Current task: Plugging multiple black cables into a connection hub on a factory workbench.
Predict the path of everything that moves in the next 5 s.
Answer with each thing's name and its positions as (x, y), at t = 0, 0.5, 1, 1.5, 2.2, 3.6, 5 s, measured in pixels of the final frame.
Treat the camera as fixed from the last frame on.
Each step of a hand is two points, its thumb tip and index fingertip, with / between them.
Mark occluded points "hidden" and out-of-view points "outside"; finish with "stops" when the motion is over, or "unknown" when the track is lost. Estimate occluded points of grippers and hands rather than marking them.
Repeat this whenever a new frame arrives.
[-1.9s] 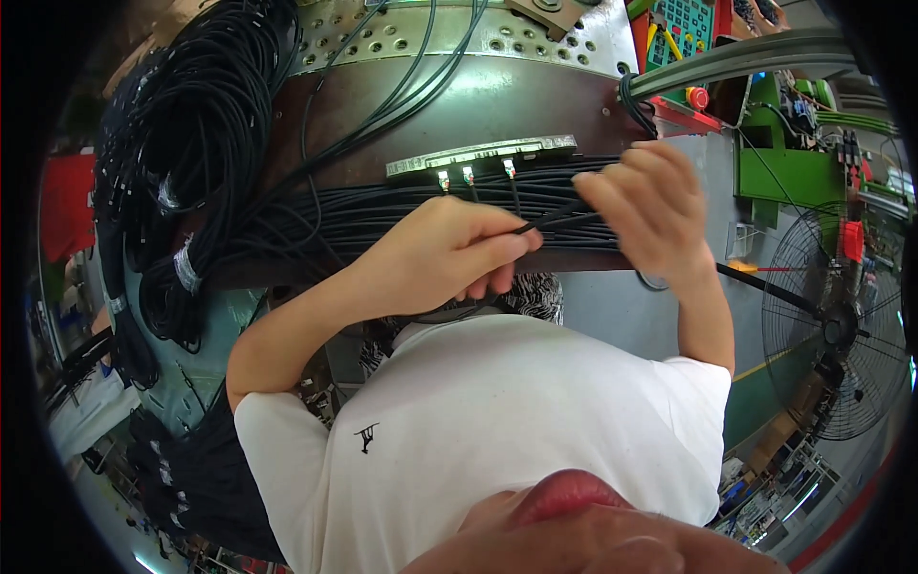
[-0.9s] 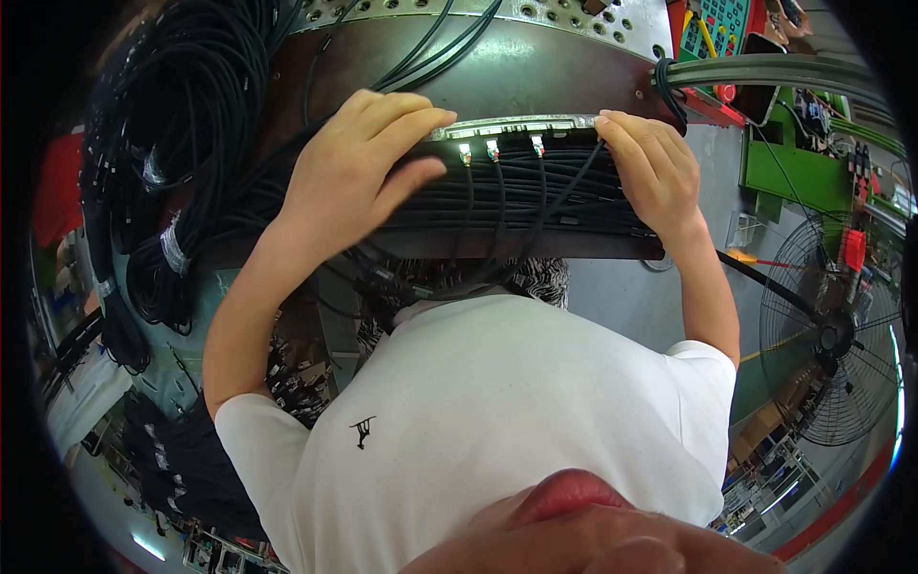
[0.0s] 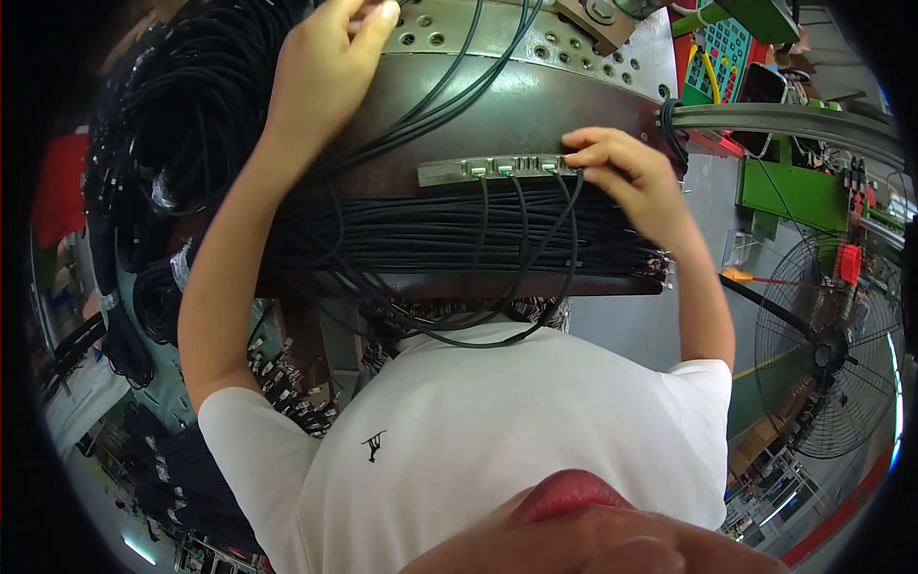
metal connector hub bar: (514, 166) (520, 179) (520, 179) (511, 30) hidden hidden hidden
metal connector hub bar: hidden hidden (492, 59) (495, 79) stops
bunch of black cables: (519, 261) (519, 261) (519, 261) (511, 191) (458, 110) stops
bunch of black cables: (438, 100) (491, 74) (158, 120) hidden hidden hidden hidden
left hand: (409, 20)/(414, 9) outside/(544, 35) (92, 129)/(132, 113) (518, 132)/(551, 184) outside outside (389, 331)/(376, 298)
right hand: (585, 156)/(575, 138) outside (535, 85)/(542, 45) (548, 35)/(532, 19) outside outside (595, 319)/(602, 302)

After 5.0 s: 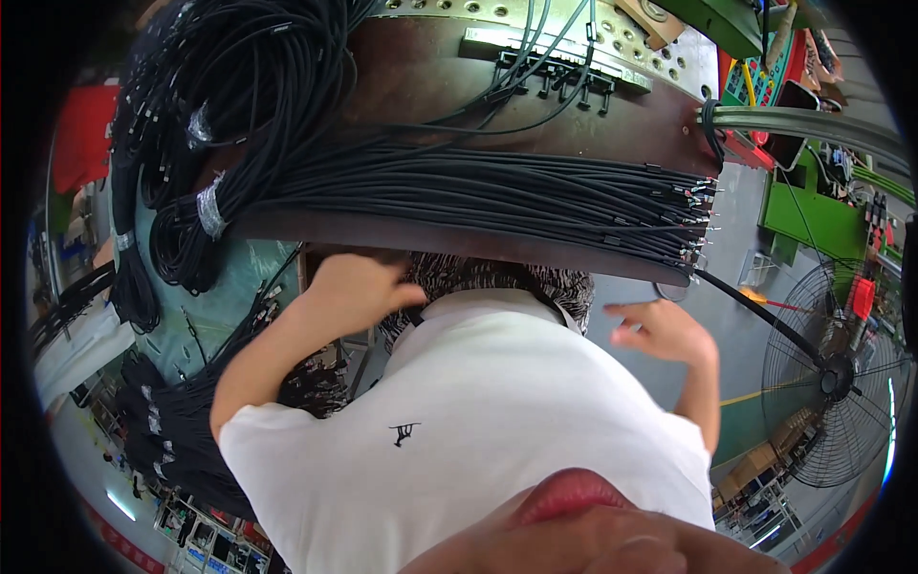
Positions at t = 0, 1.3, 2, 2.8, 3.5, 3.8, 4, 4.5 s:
metal connector hub bar: (556, 56) (556, 56) (556, 56) (572, 142) (569, 140) (584, 145) stops
bunch of black cables: hidden (615, 185) (648, 215) (507, 207) (536, 220) (526, 225) (543, 223) (559, 224)
left hand: (417, 293)/(407, 259) (602, 209)/(587, 176) (653, 230)/(656, 235) (518, 198)/(531, 178) (538, 189)/(559, 212) (531, 183)/(553, 196) (551, 186)/(571, 210) (573, 187)/(584, 221)
right hand: (622, 311)/(629, 297) (638, 252)/(648, 236) (677, 168)/(689, 142) (597, 153)/(602, 143) (571, 151)/(575, 133) (611, 140)/(619, 129) (600, 155)/(599, 143) (613, 162)/(610, 144)

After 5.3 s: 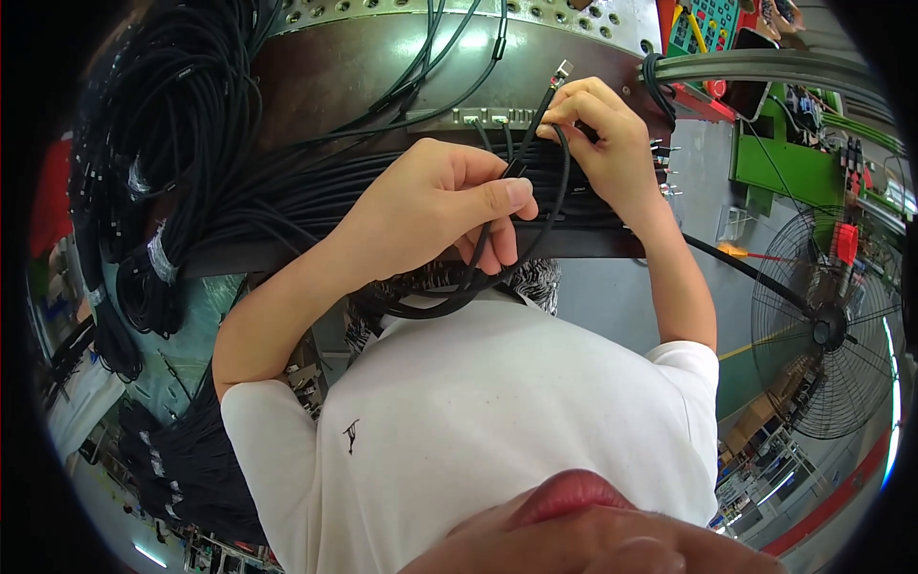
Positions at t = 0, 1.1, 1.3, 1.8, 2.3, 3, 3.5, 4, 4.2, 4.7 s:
metal connector hub bar: hidden hidden hidden (452, 0) (443, 38) stops
metal connector hub bar: (509, 116) (506, 121) (506, 121) (506, 121) (497, 118) outside outside outside outside outside
bunch of black cables: (416, 79) (524, 26) (458, 23) (211, 168) hidden hidden hidden hidden hidden hidden
bunch of black cables: (495, 208) (497, 218) (497, 218) (497, 218) (497, 218) (411, 58) (422, 61) (419, 68) (408, 68) (408, 68)
black plastic molding runner: hidden hidden hidden (451, 13) (444, 51) stops
left hand: (531, 188)/(522, 222) outside outside (142, 79)/(138, 108) (427, 134)/(449, 153) outside outside outside outside (309, 253)/(301, 229)
right hand: (551, 127)/(552, 117) outside outside outside (524, 125)/(518, 100) outside outside outside (609, 29)/outside (585, 248)/(596, 230)

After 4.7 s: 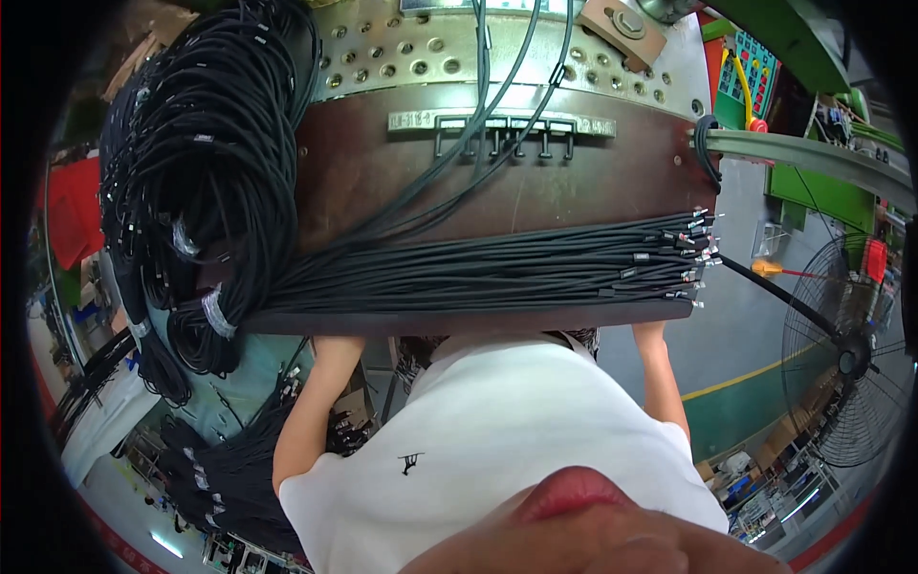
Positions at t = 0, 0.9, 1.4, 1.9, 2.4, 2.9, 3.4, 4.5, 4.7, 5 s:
metal connector hub bar: (503, 122) (503, 122) (508, 125) (520, 144) (532, 144) (543, 153) (550, 146) (568, 173) (534, 179) (510, 222)
bunch of black cables: (470, 136) (470, 136) (448, 147) (403, 121) (414, 121) (437, 158) stops
bunch of black cables: hidden hidden hidden hidden hidden hidden (346, 295) (512, 276) (502, 277) (513, 298)
black plastic molding runner: (503, 138) (503, 138) (519, 136) (543, 150) (587, 163) hidden hidden hidden hidden hidden
left hand: (362, 300)/(354, 276) (437, 379)/(441, 359) (488, 231)/(434, 153) (453, 145)/(447, 113) (464, 137)/(450, 106) (356, 280)/(344, 229) (380, 305)/(368, 286) (521, 275)/(550, 290) (504, 273)/(542, 283) (510, 294)/(540, 310)
right hand: (626, 287)/(637, 269) (725, 247)/(735, 231) (548, 141)/(547, 98) (597, 146)/(599, 131) (601, 183)/(611, 170) (734, 254)/(756, 239) (614, 165)/(614, 143) (560, 245)/(539, 201) (556, 184)/(555, 150) (547, 212)/(536, 205)

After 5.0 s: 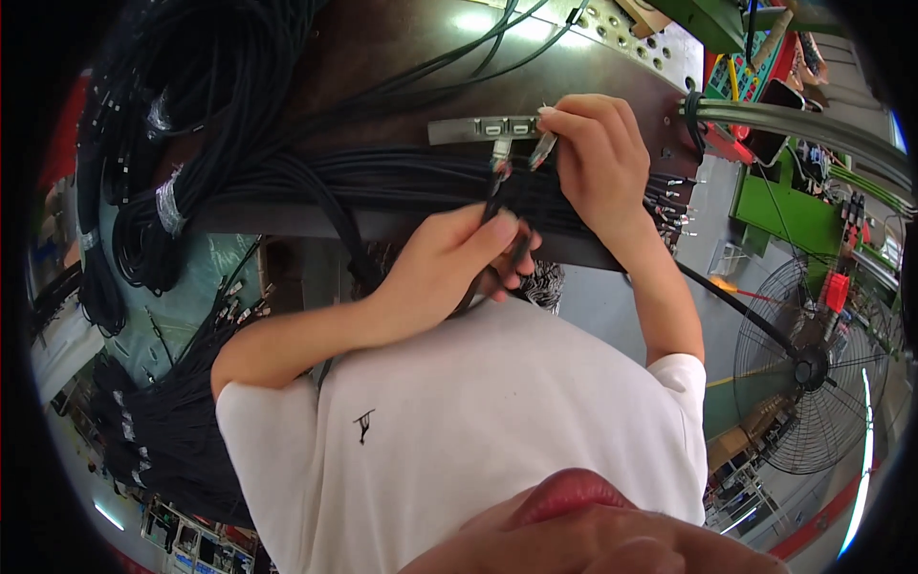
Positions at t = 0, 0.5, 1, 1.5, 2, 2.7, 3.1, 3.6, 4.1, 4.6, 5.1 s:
metal connector hub bar: (516, 128) (528, 131) (534, 129) (527, 129) (532, 123) (532, 122) (543, 127) stops
bunch of black cables: (502, 212) (475, 214) (503, 214) (481, 208) (498, 208) (497, 201) (512, 201) (509, 221) (499, 220) (523, 215) (558, 227)
left hand: (502, 203)/(526, 234) (483, 202)/(507, 242) (521, 199)/(534, 242) (497, 180)/(530, 188) (504, 174)/(522, 246) (499, 163)/(511, 245) (518, 155)/(540, 241) (513, 205)/(481, 264) (447, 60)/(524, 74) (517, 121)/(553, 168) (572, 176)/(535, 197)
right hand: (549, 136)/(544, 118) (523, 155)/(508, 135) (549, 141)/(556, 128) (560, 133)/(562, 121) (550, 136)/(554, 124) (545, 131)/(547, 120) (555, 144)/(551, 127) (598, 179)/(615, 164) (594, 163)/(585, 141) (575, 164)/(580, 162) (604, 164)/(611, 155)

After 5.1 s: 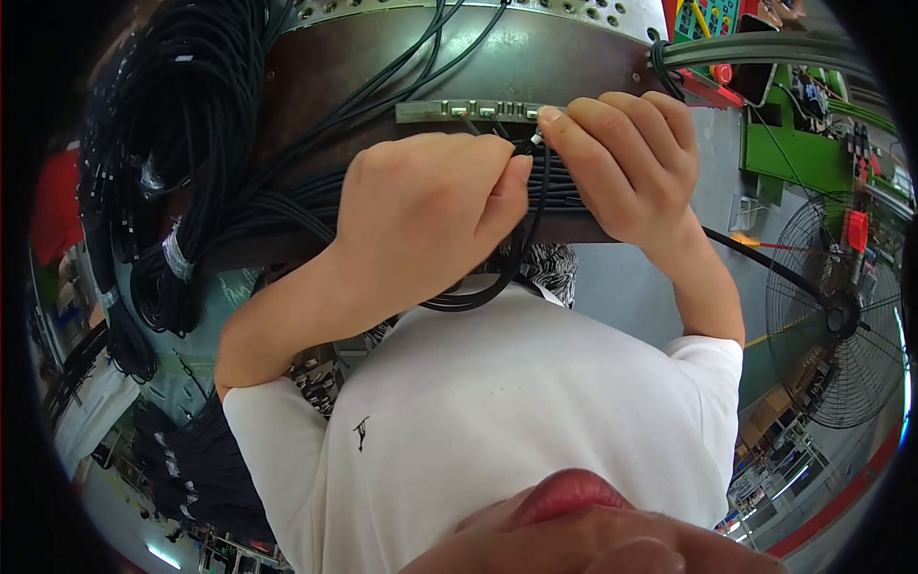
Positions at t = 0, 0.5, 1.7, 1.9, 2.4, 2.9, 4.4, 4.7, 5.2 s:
bunch of black cables: (519, 208) (520, 206) (498, 196) (530, 206) (493, 191) (479, 181) (456, 203) (489, 194) (522, 207)
yellow-handled cutters: (693, 17) (693, 17) (693, 17) (693, 17) (690, 6) (677, 348) (742, 113) (697, 17) (703, 8)
left hand: (517, 155)/(493, 184) (523, 179)/(498, 228) (495, 138)/(519, 214) (531, 163)/(530, 214) (500, 131)/(510, 150) (462, 113)/(498, 89) (415, 112)/(437, 71) (497, 124)/(498, 71) (569, 151)/(556, 86)
right hand: (555, 134)/(554, 123) (577, 134)/(575, 110) (560, 128)/(572, 109) (666, 143)/(666, 122) (698, 30)/(708, 11) (716, 325)/(674, 292) (710, 99)/(741, 65) (686, 9)/(710, 2) (618, 135)/(607, 107)

